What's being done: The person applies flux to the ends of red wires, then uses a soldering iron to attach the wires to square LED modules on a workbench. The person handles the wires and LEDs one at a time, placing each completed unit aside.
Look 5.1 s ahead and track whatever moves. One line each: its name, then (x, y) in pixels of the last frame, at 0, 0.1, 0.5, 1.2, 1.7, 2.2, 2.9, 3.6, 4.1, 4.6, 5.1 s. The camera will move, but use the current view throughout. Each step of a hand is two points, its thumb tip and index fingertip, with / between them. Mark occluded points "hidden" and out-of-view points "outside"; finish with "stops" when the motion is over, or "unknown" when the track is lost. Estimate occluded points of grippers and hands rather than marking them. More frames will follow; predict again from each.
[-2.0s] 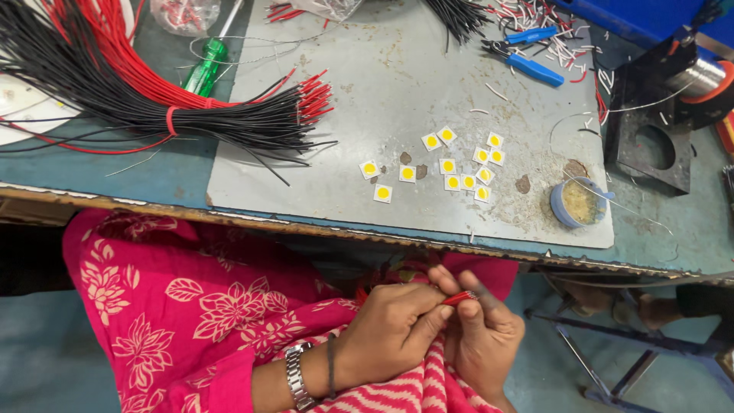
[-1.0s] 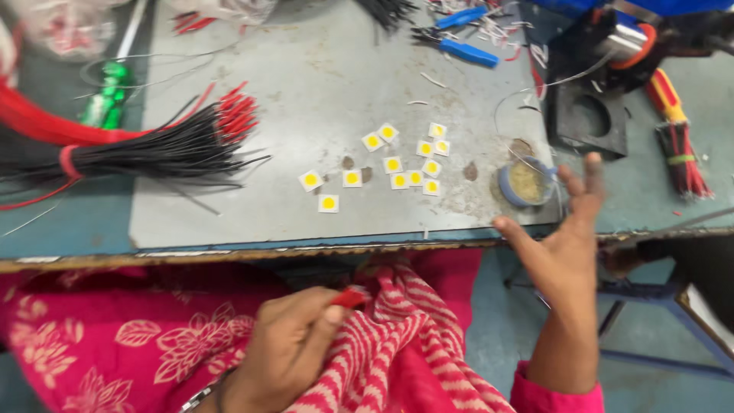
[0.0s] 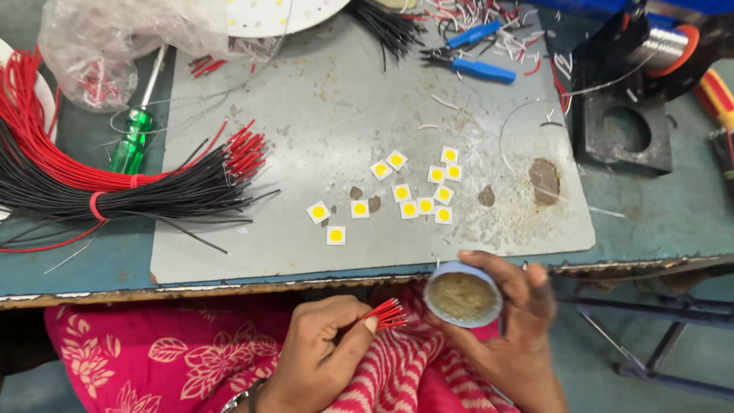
small bunch of red wires: (384, 314) (386, 319) (385, 330) (386, 321) (389, 320) (389, 323) (381, 320) (384, 322) (383, 324) (386, 323) (381, 328)
round blue flux tub: (462, 295) (449, 298) (427, 312) (413, 311) (420, 306) (425, 307) (414, 323) (423, 319) (410, 329) (428, 312) (431, 322)
left hand: (368, 323)/(368, 330) (370, 325)/(367, 337) (370, 331)/(350, 356) (373, 319)/(355, 341) (374, 319)/(356, 341) (375, 323)/(366, 339) (368, 323)/(351, 342) (369, 325)/(353, 343) (373, 325)/(356, 340) (370, 326)/(354, 342) (367, 329)/(347, 346)
right hand: (440, 319)/(535, 266) (431, 319)/(518, 263) (411, 325)/(507, 302) (405, 319)/(506, 302) (410, 310)/(510, 301) (414, 310)/(520, 299) (404, 327)/(489, 314) (412, 323)/(519, 318) (403, 326)/(494, 328) (419, 315)/(530, 311) (416, 335)/(543, 303)

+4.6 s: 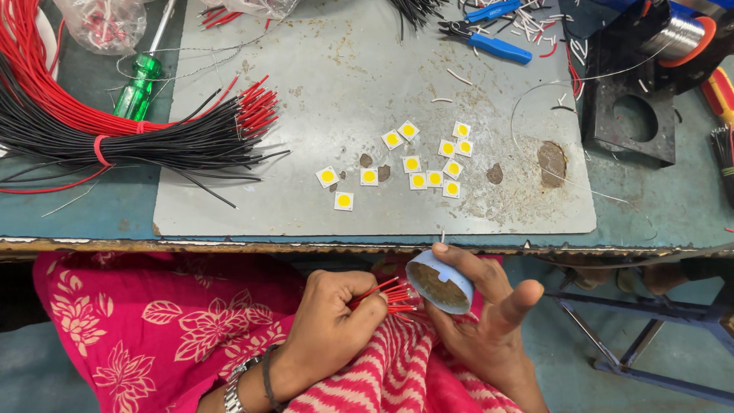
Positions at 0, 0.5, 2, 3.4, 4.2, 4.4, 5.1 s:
round blue flux tub: (439, 283) (441, 294) (441, 306) (447, 302) (464, 298) (458, 299) (464, 293)
left hand: (378, 297)/(361, 313) (375, 300)/(354, 316) (369, 294)/(361, 317) (380, 300)/(366, 319) (381, 317)/(393, 290) stops
right hand: (426, 291)/(545, 282) (422, 310)/(556, 278) (429, 323)/(558, 291) (434, 319)/(560, 282) (447, 321)/(594, 260) (442, 321)/(584, 256) (446, 314)/(590, 252)

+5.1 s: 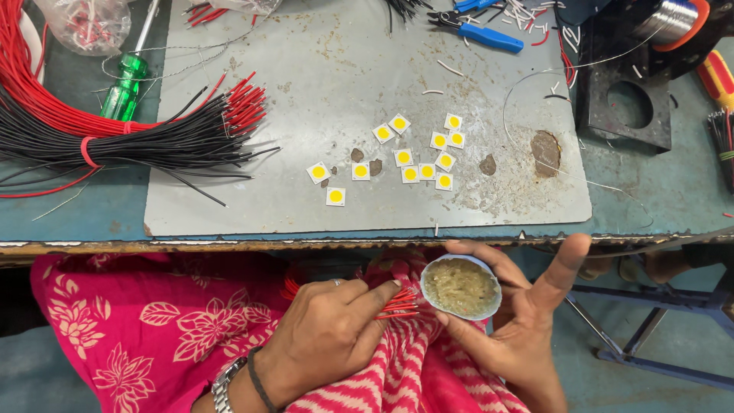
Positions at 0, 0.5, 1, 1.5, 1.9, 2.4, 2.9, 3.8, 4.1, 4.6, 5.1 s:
small bunch of red wires: (398, 304) (381, 287) (381, 286) (381, 287) (381, 284) (384, 284) (380, 305) (387, 322) (386, 322) (381, 326) (346, 312)
round blue flux tub: (461, 287) (459, 282) (436, 292) (435, 294) (434, 294) (429, 295) (462, 280) (437, 295) (443, 292) (449, 281) (454, 249)
left hand: (378, 319)/(394, 286) (376, 293)/(381, 295) (374, 291)/(355, 311) (375, 291)/(358, 313) (375, 288)/(358, 310) (377, 288)/(367, 308) (375, 311)/(390, 298) (380, 332)/(362, 322) (381, 333)/(362, 322) (375, 334)/(359, 329) (347, 318)/(337, 325)
right hand: (444, 309)/(587, 243) (441, 305)/(578, 243) (423, 310)/(539, 261) (422, 310)/(537, 263) (419, 310)/(532, 262) (419, 308)/(514, 267) (444, 299)/(581, 242) (419, 316)/(537, 245) (426, 312)/(547, 246) (433, 301)/(555, 238) (434, 269)/(570, 214)

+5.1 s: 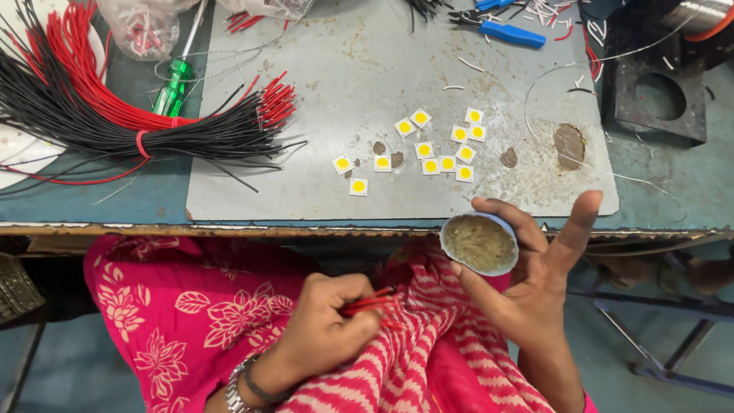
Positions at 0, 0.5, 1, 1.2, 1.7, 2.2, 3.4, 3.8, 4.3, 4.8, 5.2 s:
small bunch of red wires: (370, 305) (321, 278) (366, 283) (371, 286) (380, 292) (382, 291) (381, 290) (384, 290) (379, 286) stops
round blue flux tub: (478, 243) (446, 250) (427, 278) (429, 282) (428, 291) (428, 296) (435, 293) (433, 293) (445, 282) (434, 293) (431, 295)
left hand: (371, 311)/(362, 317) (309, 279)/(303, 298) (361, 287)/(345, 300) (369, 291)/(351, 303) (381, 300)/(366, 307) (387, 300)/(367, 308) (382, 298)/(366, 307) (382, 300)/(369, 309) (380, 294)/(371, 306) (385, 291)/(374, 298) (387, 292)/(366, 301)
right hand: (458, 264)/(600, 205) (428, 273)/(554, 203) (410, 297)/(519, 239) (412, 300)/(525, 256) (411, 307)/(530, 278) (413, 307)/(525, 287) (417, 308)/(544, 276) (415, 309)/(542, 281) (428, 298)/(562, 268) (423, 313)/(542, 287) (417, 308)/(537, 286)

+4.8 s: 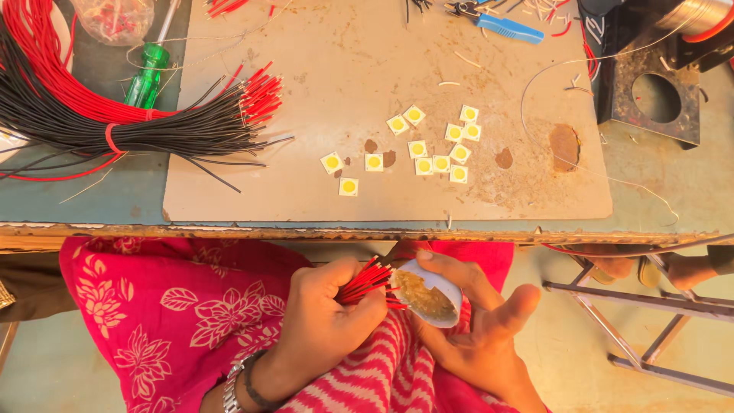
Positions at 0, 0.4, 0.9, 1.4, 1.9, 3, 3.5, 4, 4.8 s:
small bunch of red wires: (368, 282) (371, 283) (368, 288) (327, 303) (364, 280) (312, 290) (340, 278) (364, 282) (361, 279)
round blue flux tub: (427, 294) (424, 296) (440, 282) (436, 280) (418, 291) (443, 274) (420, 286) (415, 291) (419, 281)
left hand: (377, 291)/(365, 298) (379, 292)/(357, 301) (378, 296)/(358, 304) (329, 314)/(320, 323) (367, 291)/(355, 298) (323, 296)/(311, 312) (351, 286)/(341, 297) (371, 290)/(362, 296) (373, 285)/(364, 291)
right hand: (415, 312)/(536, 291) (409, 308)/(532, 290) (429, 297)/(554, 281) (427, 298)/(543, 271) (403, 309)/(514, 275) (434, 294)/(549, 261) (407, 303)/(520, 271) (400, 308)/(512, 275) (407, 301)/(514, 264)

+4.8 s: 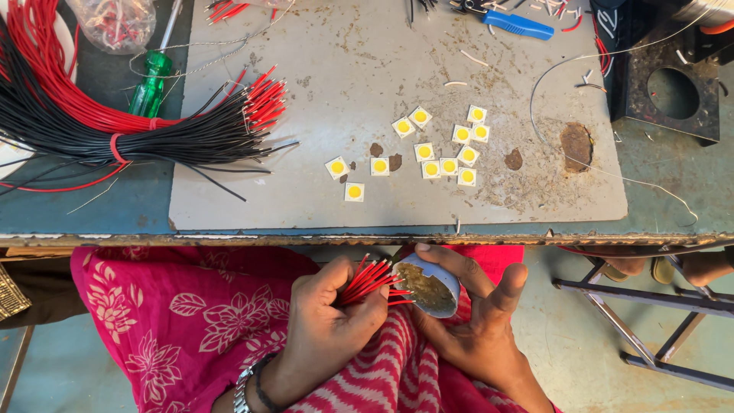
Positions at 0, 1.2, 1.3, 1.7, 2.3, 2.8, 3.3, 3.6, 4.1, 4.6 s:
round blue flux tub: (427, 285) (422, 290) (420, 290) (425, 286) (421, 290) (426, 283) (437, 283) (443, 280) (445, 282) (452, 280)
left hand: (380, 289)/(371, 294) (374, 291)/(373, 289) (376, 292)/(375, 289) (377, 292)/(376, 289) (379, 285)/(369, 286) (380, 282)/(371, 283) (376, 284)/(376, 271) (379, 292)/(371, 280) stops
right hand: (414, 304)/(524, 267) (408, 308)/(518, 270) (406, 309)/(516, 271) (413, 304)/(520, 268) (407, 305)/(520, 271) (414, 301)/(522, 264) (421, 303)/(546, 250) (426, 309)/(541, 216) (428, 318)/(526, 206) (434, 312)/(536, 208)

